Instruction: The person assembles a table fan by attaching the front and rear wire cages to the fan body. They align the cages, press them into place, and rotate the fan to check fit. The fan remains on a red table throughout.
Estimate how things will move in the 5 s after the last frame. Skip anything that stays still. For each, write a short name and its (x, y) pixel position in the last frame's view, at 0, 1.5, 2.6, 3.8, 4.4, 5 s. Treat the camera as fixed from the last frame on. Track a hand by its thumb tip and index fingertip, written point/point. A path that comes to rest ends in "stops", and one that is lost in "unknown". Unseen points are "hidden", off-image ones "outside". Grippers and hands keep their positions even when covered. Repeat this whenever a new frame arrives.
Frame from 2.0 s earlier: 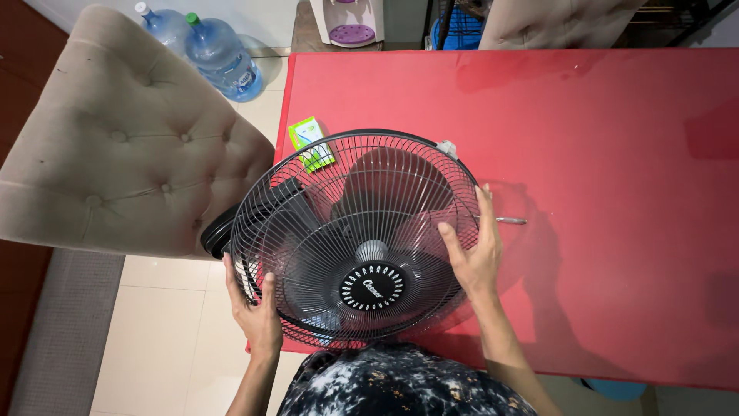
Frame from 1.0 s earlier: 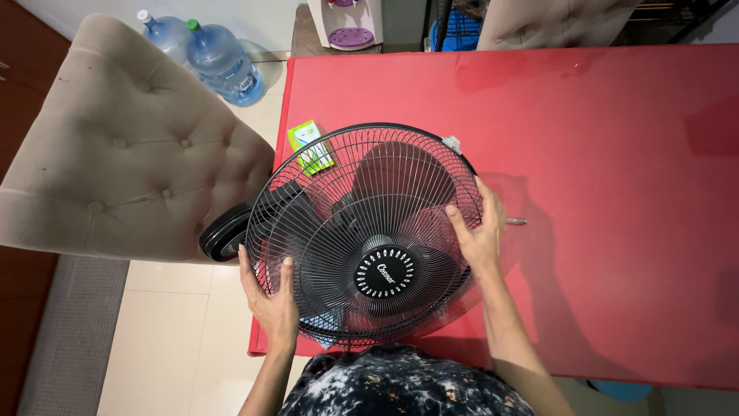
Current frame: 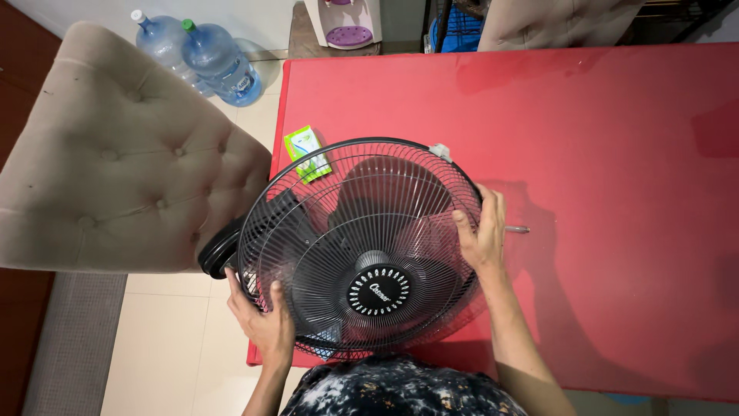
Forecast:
black wire front fan grille with logo badge: (364, 254) (355, 241) (369, 249) (363, 257) (367, 236) (360, 257)
black fan body with blades and rear cage: (358, 245) (357, 211) (366, 230) (363, 240) (377, 202) (366, 236)
left hand: (279, 278)/(230, 269) (267, 266)/(225, 231) (305, 249)/(243, 207) (375, 193)/(374, 119) (355, 222)/(390, 147) (360, 222)/(388, 152)
right hand: (453, 211)/(476, 183) (439, 220)/(464, 182) (455, 211)/(482, 179) (447, 219)/(473, 184) (462, 211)/(468, 186) (461, 198)/(462, 175)

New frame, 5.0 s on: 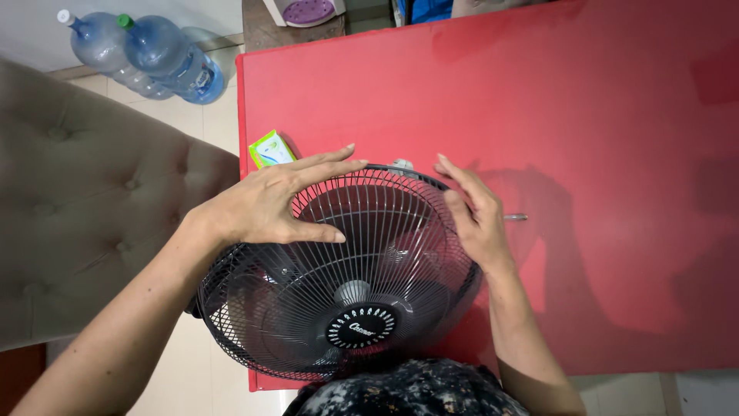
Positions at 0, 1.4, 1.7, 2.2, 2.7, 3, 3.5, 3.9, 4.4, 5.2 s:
black wire front fan grille with logo badge: (346, 280) (346, 275) (342, 277) (344, 280) (345, 287) (346, 287) (358, 274) (362, 263) (367, 257) (366, 276)
black fan body with blades and rear cage: (342, 277) (334, 274) (329, 278) (337, 280) (334, 283) (344, 276) (349, 266) (353, 259) (358, 252) (357, 268)
left hand: (339, 247)/(358, 162) (275, 284)/(221, 231) (273, 287)/(219, 234) (271, 290)/(212, 233) (274, 296)/(214, 232) (274, 291)/(217, 238) (296, 273)/(235, 218) (302, 258)/(240, 203) (309, 247)/(248, 202) (309, 294)/(238, 239)
right hand: (448, 195)/(447, 167) (435, 259)/(469, 216) (432, 262)/(467, 219) (431, 265)/(472, 224) (415, 267)/(466, 222) (415, 267)/(470, 222) (434, 247)/(481, 211) (437, 233)/(479, 198) (441, 236)/(474, 187) (430, 247)/(466, 190)

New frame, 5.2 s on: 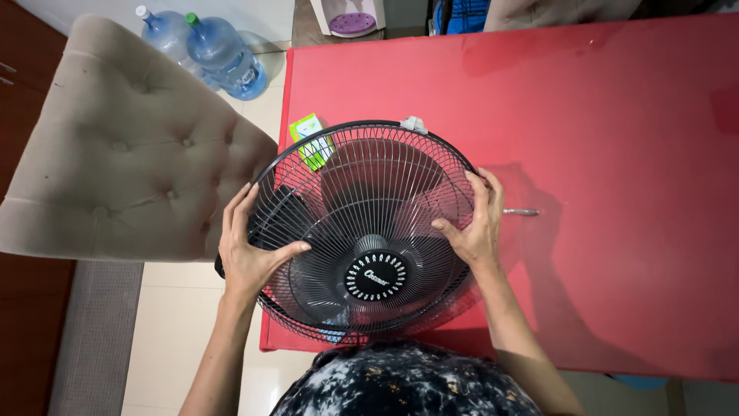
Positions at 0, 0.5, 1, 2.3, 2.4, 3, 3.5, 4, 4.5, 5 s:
black fan body with blades and rear cage: (359, 230) (360, 241) (352, 242) (363, 245) (363, 246) (364, 244) (362, 245) (361, 241) stops
left hand: (312, 247)/(254, 186) (285, 251)/(243, 195) (270, 284)/(224, 258) (281, 284)/(235, 263) (285, 285)/(236, 265) (284, 283)/(237, 263) (276, 290)/(234, 259) (279, 290)/(237, 229) (294, 271)/(239, 211) (293, 253)/(248, 189)
right hand: (431, 222)/(471, 174) (432, 223)/(466, 178) (439, 216)/(469, 166) (463, 191)/(474, 157) (467, 189)/(474, 157) (468, 187)/(478, 162) (451, 195)/(474, 163) (455, 189)/(476, 166) (452, 186)/(472, 152) (451, 191)/(471, 155)

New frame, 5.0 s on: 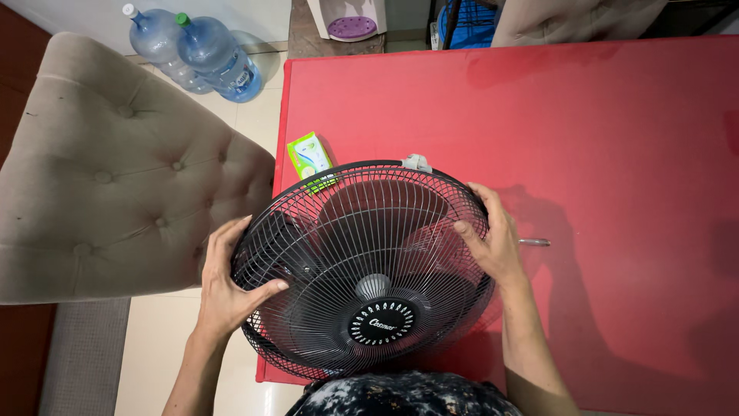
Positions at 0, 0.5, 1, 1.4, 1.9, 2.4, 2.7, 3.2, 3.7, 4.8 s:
black wire front fan grille with logo badge: (364, 277) (368, 282) (366, 277) (371, 279) (369, 284) (366, 258) (363, 247) (373, 236) (396, 229) (388, 222)
black fan body with blades and rear cage: (357, 270) (356, 272) (356, 270) (358, 270) (359, 273) (358, 253) (353, 243) (360, 233) (381, 226) (379, 219)
left hand: (291, 285)/(246, 218) (300, 275)/(266, 217) (297, 252)/(269, 211) (307, 240)/(268, 197) (311, 236)/(281, 191) (301, 209)/(278, 172) (308, 198)/(290, 166) (341, 187)/(315, 150) (372, 176)/(346, 137) (366, 165)/(330, 131)
right hand: (453, 223)/(474, 183) (447, 246)/(470, 201) (450, 240)/(472, 198) (459, 227)/(477, 198) (480, 231)/(490, 209) (455, 282)/(476, 274) (449, 266)/(460, 261) (456, 263)/(460, 257) (474, 261)/(479, 258) (466, 247)/(472, 247)

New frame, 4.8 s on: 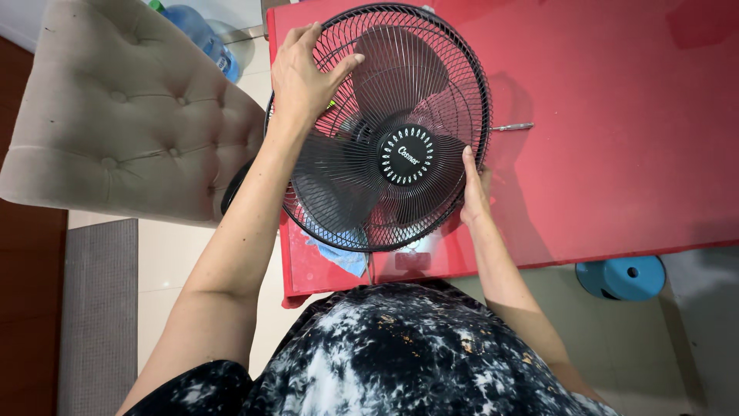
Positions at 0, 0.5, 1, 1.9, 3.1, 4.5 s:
black wire front fan grille with logo badge: (386, 132) (384, 134) (385, 139) (383, 141) (386, 142) (381, 151)
black fan body with blades and rear cage: (376, 129) (372, 134) (373, 139) (371, 136) (375, 135) (370, 147)
left hand: (356, 56)/(314, 25) (317, 25)/(319, 26) (325, 30)/(323, 38) (316, 34)/(328, 17) (354, 54)/(316, 22) (364, 81)/(348, 11)
right hand: (468, 151)/(473, 160) (469, 151)/(479, 157) (472, 156)/(483, 160) (468, 151)/(479, 150) (486, 152)/(486, 144) (489, 145)/(485, 148)

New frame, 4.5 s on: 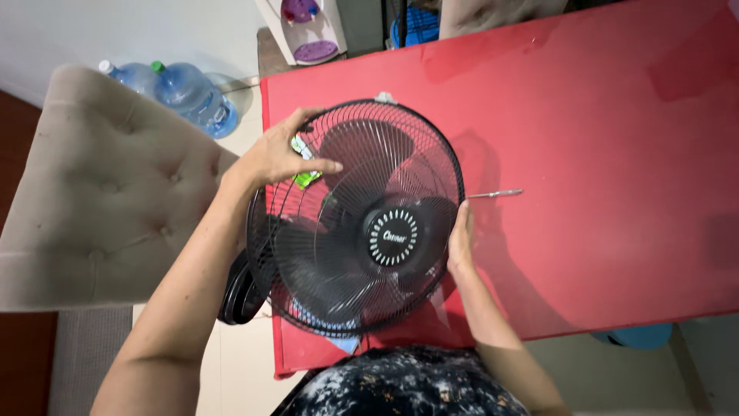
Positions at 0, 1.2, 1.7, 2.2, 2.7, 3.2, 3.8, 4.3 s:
black wire front fan grille with logo badge: (363, 222) (341, 235) (336, 235) (339, 222) (339, 216) (342, 225) (349, 224) (348, 227)
black fan body with blades and rear cage: (352, 218) (334, 245) (330, 249) (331, 245) (332, 245) (334, 244) (342, 244) (340, 245)
left hand: (336, 172)/(319, 107) (322, 177)/(318, 126) (345, 157)/(340, 121) (345, 156)/(335, 129) (343, 157)/(338, 131) (329, 167)/(293, 125) (298, 249)/(244, 202) (309, 234)/(266, 179)
right hand: (468, 204)/(466, 203) (446, 219)/(463, 203) (444, 219)/(453, 200) (405, 140)/(397, 130) (394, 142)/(393, 131) (402, 146)/(407, 140) (410, 159)/(414, 148) (422, 158)/(428, 152)

